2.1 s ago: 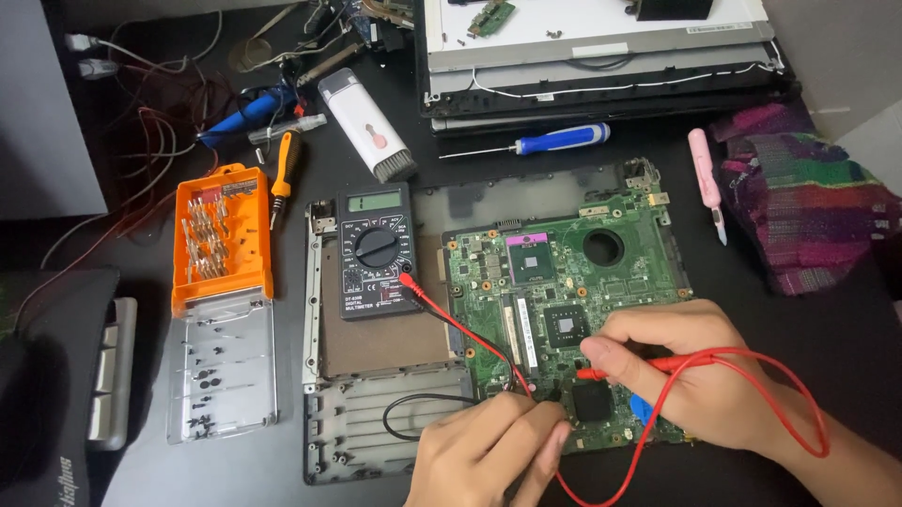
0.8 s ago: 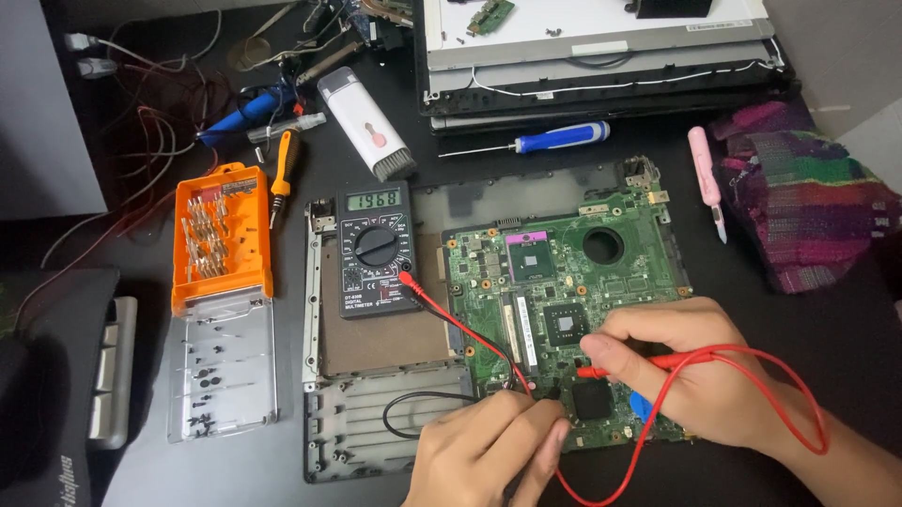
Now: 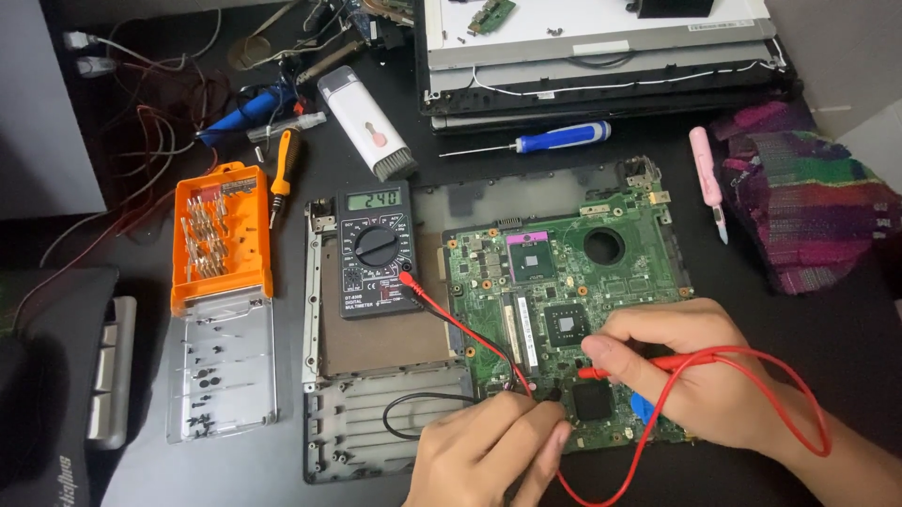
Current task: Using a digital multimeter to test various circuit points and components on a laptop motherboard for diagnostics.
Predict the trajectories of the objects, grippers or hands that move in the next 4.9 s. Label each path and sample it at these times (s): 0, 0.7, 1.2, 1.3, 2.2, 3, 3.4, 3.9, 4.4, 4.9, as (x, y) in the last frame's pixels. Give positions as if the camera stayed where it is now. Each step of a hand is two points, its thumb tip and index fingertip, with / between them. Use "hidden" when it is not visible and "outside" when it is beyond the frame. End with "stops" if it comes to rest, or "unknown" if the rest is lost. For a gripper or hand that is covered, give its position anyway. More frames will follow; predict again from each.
right hand: (588, 343)/(632, 379) (588, 343)/(633, 381) (588, 344)/(634, 380) (587, 343)/(637, 380) (588, 344)/(620, 383) (589, 343)/(628, 380) (590, 343)/(628, 380) (592, 341)/(624, 377) (596, 328)/(641, 374) (598, 330)/(651, 371)

